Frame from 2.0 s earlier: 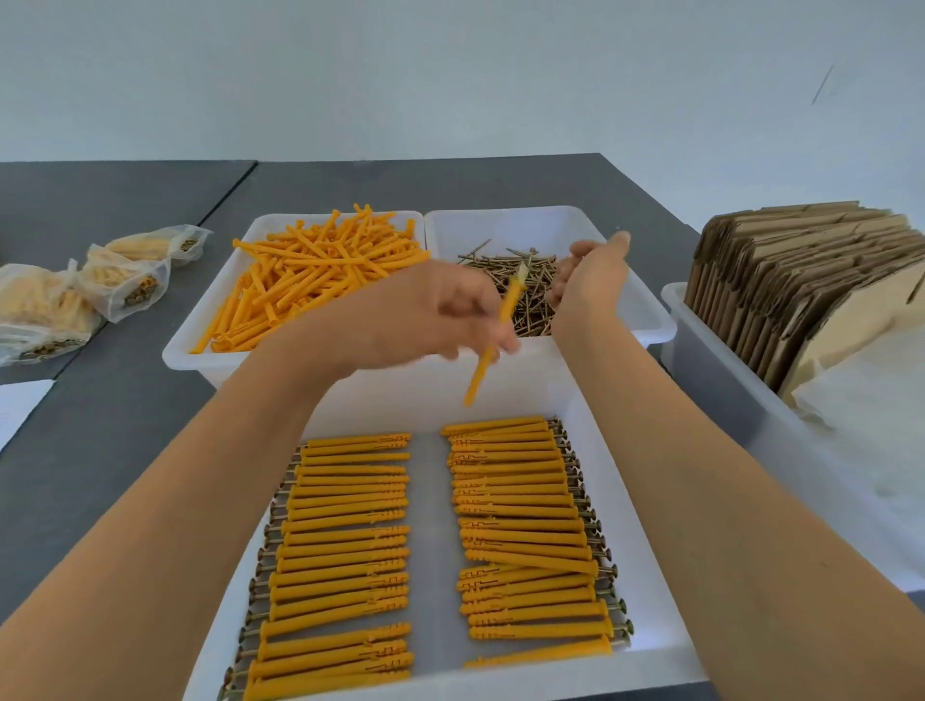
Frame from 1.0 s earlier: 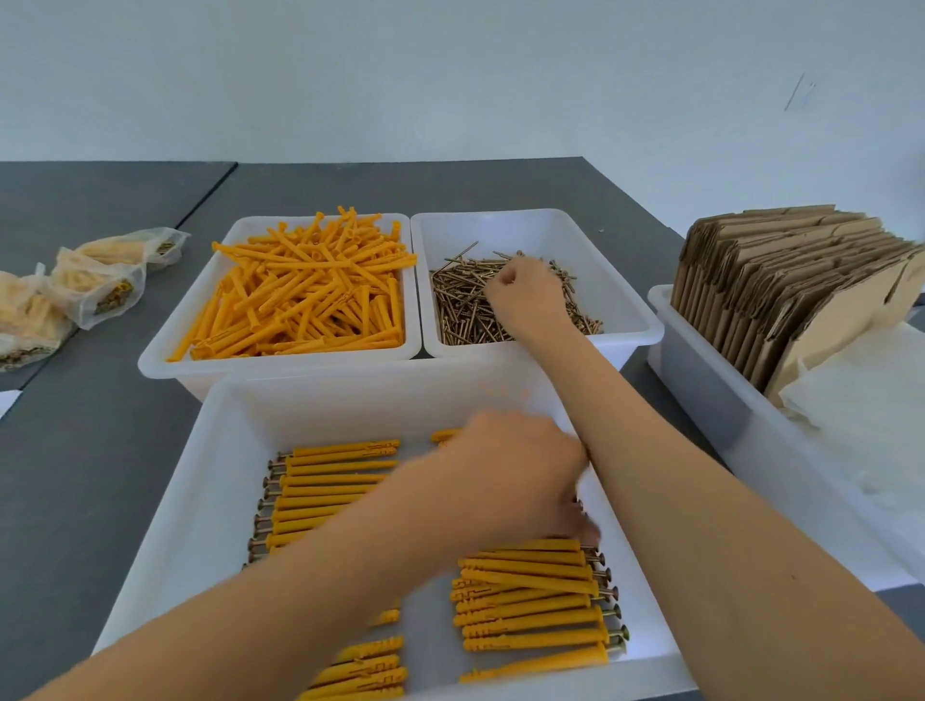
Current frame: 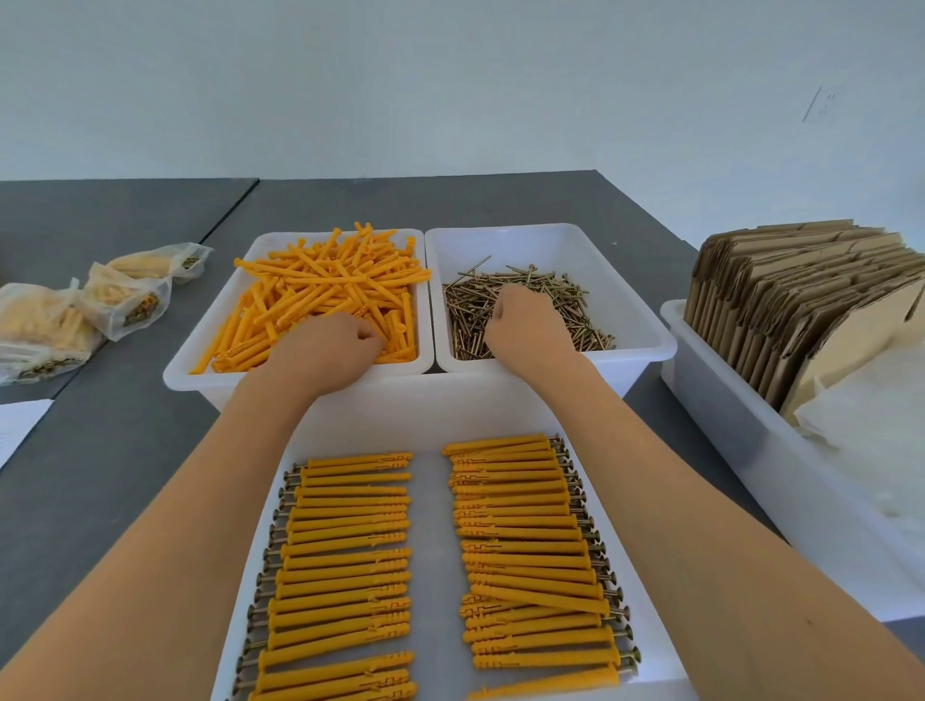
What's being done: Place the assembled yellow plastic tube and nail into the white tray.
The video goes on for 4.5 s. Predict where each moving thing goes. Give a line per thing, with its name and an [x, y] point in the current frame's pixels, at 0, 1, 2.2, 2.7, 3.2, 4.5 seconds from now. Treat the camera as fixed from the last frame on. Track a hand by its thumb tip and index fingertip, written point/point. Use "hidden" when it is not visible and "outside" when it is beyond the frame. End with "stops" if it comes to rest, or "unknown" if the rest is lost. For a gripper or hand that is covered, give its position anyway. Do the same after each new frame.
yellow plastic tube: hidden [407, 310] [585, 554] hidden hidden hidden
metal nail: hidden [494, 265] [608, 557] hidden hidden hidden
left hand: [371, 336]/[375, 356] [401, 277]/[376, 333] [578, 554]/[564, 540] unknown
right hand: [507, 321]/[500, 318] [487, 260]/[476, 267] [552, 279]/[528, 274] [548, 282]/[522, 275] [492, 316]/[500, 331] [482, 251]/[470, 277]

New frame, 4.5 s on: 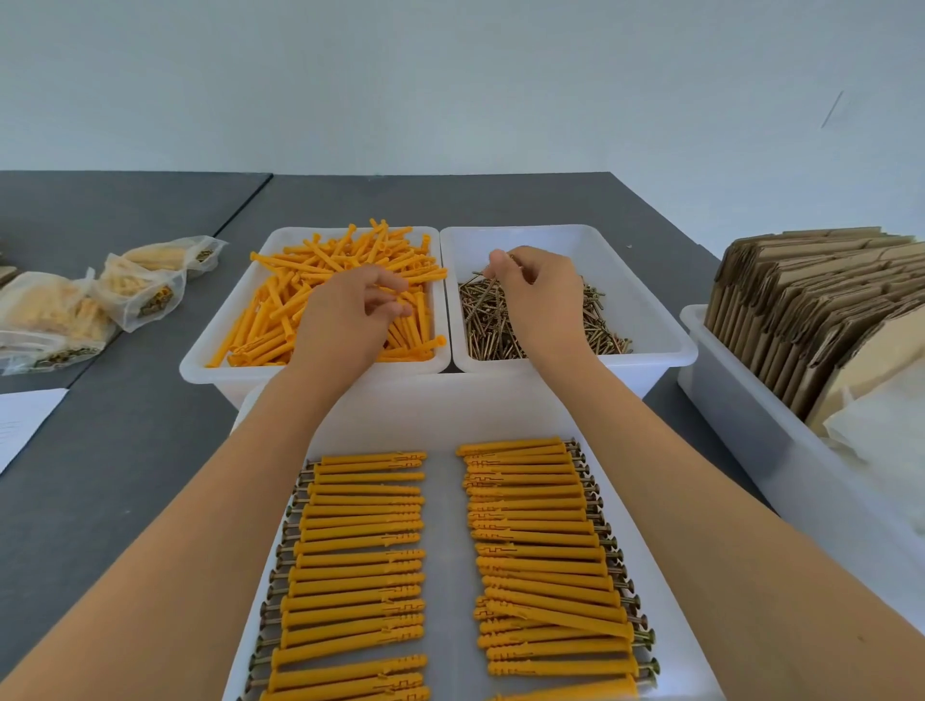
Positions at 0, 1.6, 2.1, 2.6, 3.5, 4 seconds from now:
yellow plastic tube: [387, 293] [571, 605] [566, 622] [560, 641] stops
metal nail: [497, 264] [650, 606] hidden hidden hidden hidden
yellow plastic tube: hidden hidden hidden hidden [419, 326] [426, 300]
left hand: [395, 297]/[407, 285] [634, 590]/[627, 560] unknown
right hand: [502, 250]/[488, 277] [577, 282]/[549, 278] [574, 278]/[545, 278] [536, 303]/[537, 318] [477, 322]/[508, 352] [527, 294]/[513, 284]

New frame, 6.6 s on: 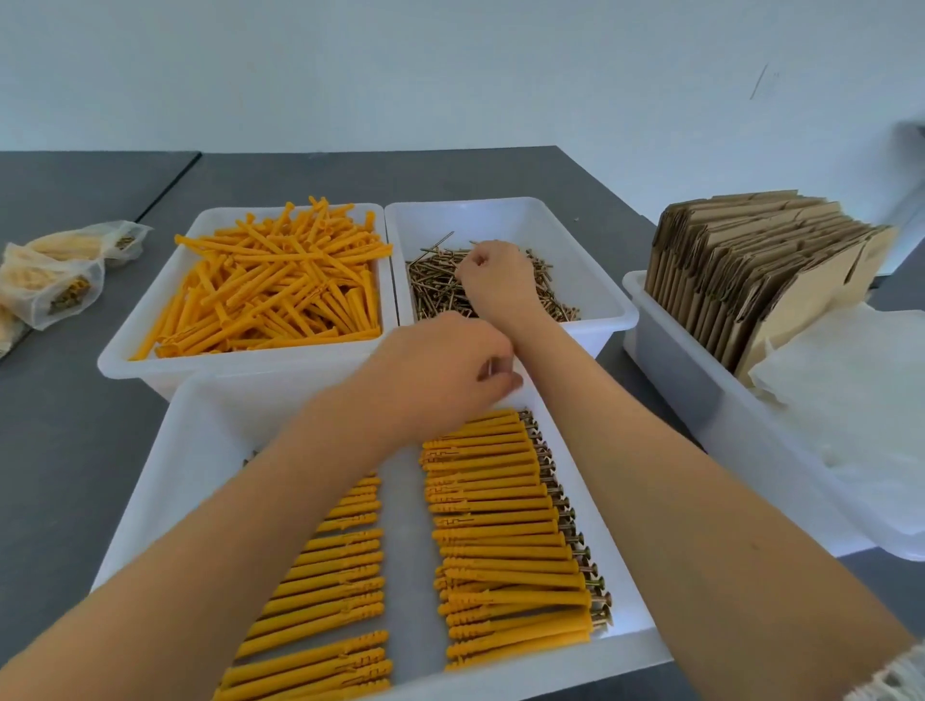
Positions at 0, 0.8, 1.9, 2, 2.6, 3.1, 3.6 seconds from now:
yellow plastic tube: hidden hidden [357, 246] [345, 232] [358, 257] [400, 277] [410, 258]
metal nail: hidden hidden [429, 238] [433, 236] [435, 218] [445, 210] [474, 201]
left hand: [529, 375]/[498, 395] [351, 318]/[355, 339] [354, 253]/[351, 263] [351, 238]/[346, 219] [351, 249]/[358, 247] [410, 260]/[406, 195] [402, 256]/[421, 253]
right hand: [475, 271]/[468, 286] [448, 253]/[456, 296] [444, 213]/[434, 231] [453, 209]/[443, 228] [470, 171]/[448, 210] [482, 166]/[457, 199] [522, 165]/[492, 195]

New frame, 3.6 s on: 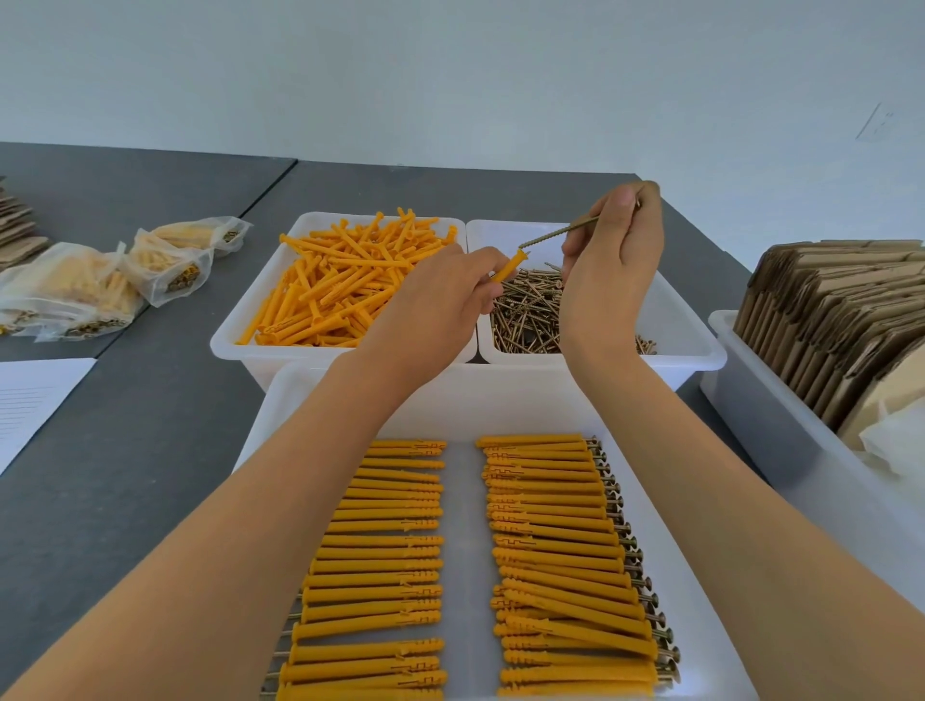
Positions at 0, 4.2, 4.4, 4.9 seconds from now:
yellow plastic tube with nail: hidden [580, 594] [572, 594] [618, 611]
left hand: [492, 273]/[509, 272] [637, 602]/[581, 537] [608, 579]/[569, 542] [616, 591]/[582, 586]
right hand: [629, 195]/[594, 223] [564, 295]/[567, 305] [531, 325]/[544, 340] [538, 339]/[543, 353]

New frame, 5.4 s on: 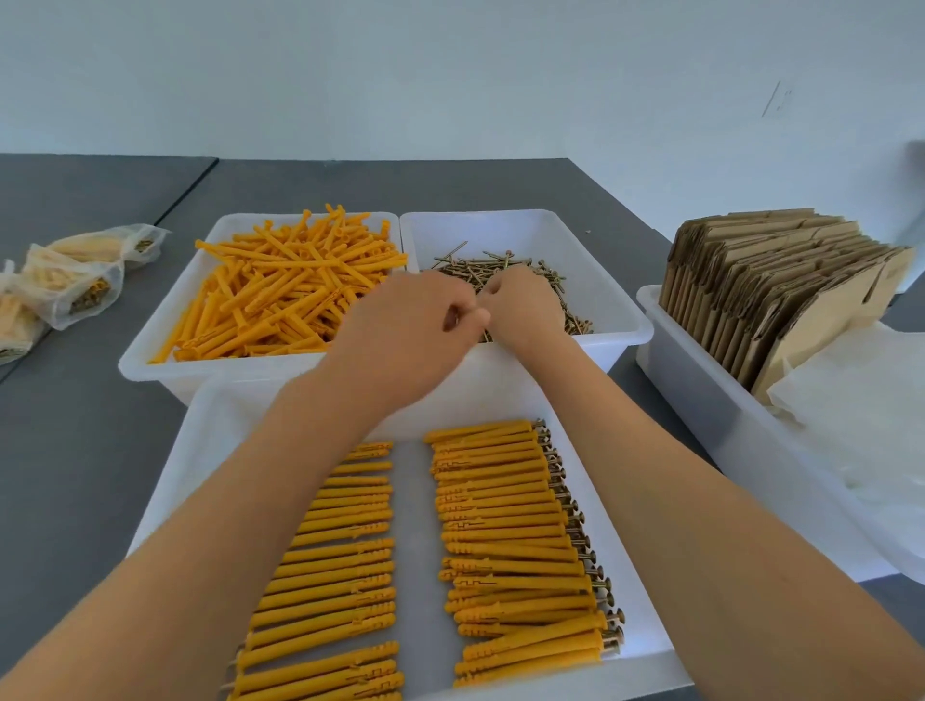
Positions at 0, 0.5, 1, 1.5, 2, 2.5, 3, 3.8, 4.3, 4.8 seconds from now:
yellow plastic tube: hidden hidden [348, 296] [382, 291] [375, 274] [521, 555] [522, 566] hidden hidden hidden
metal nail: hidden hidden [489, 241] [445, 249] [408, 251] [596, 541] hidden hidden hidden hidden
yellow plastic tube: hidden hidden hidden hidden hidden hidden hidden hidden [365, 282] [387, 290]
left hand: [481, 306]/[466, 336] [333, 324]/[329, 328] [369, 285]/[380, 278] [383, 288]/[391, 281] [379, 274]/[383, 268] [569, 544]/[564, 534] [601, 531]/[569, 519] [332, 331]/[348, 341] [365, 278]/[361, 303] [381, 278]/[400, 292]
right hand: [498, 305]/[495, 315] [507, 256]/[495, 235] [493, 239]/[464, 256] [451, 241]/[445, 252] [398, 244]/[407, 260] [537, 275]/[519, 262] [524, 276]/[507, 275] [462, 334]/[480, 329] [475, 243]/[459, 258] [467, 233]/[449, 246]

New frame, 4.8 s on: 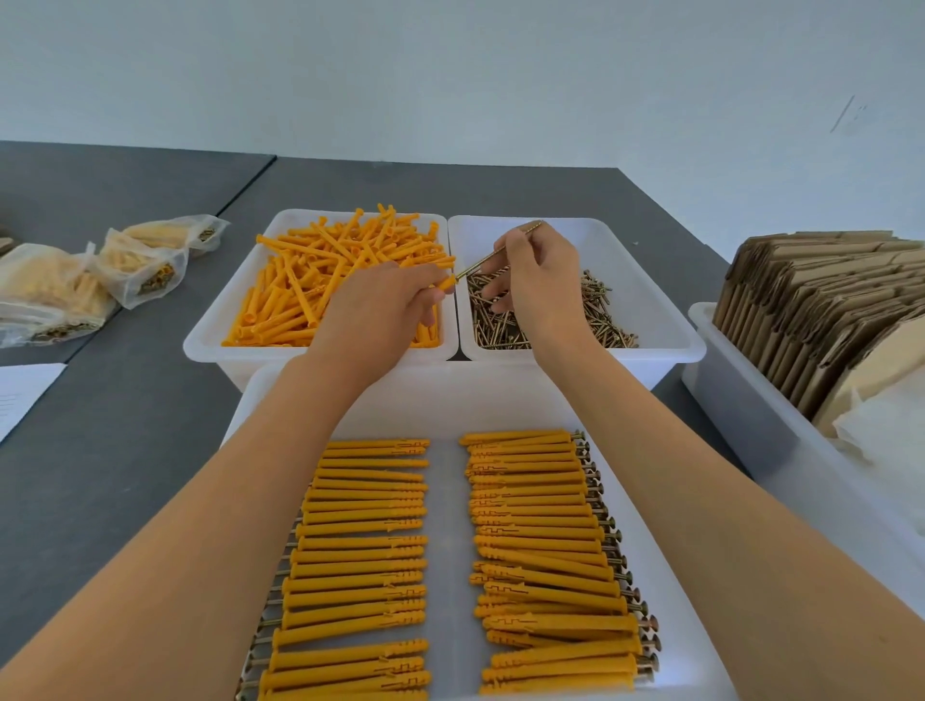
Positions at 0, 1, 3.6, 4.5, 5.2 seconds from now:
metal nail: [497, 253] [454, 279] hidden hidden hidden
yellow plastic tube: hidden hidden hidden [396, 333] [419, 265]
metal nail: hidden hidden hidden [526, 286] [469, 263]
left hand: [432, 279]/[449, 294] [415, 274]/[437, 274] [612, 468]/[594, 493] [364, 318]/[399, 325] [428, 282]/[424, 291]
right hand: [520, 239]/[500, 251] [472, 275]/[463, 286] [553, 283]/[536, 299] [524, 286]/[509, 283] [483, 273]/[468, 261]

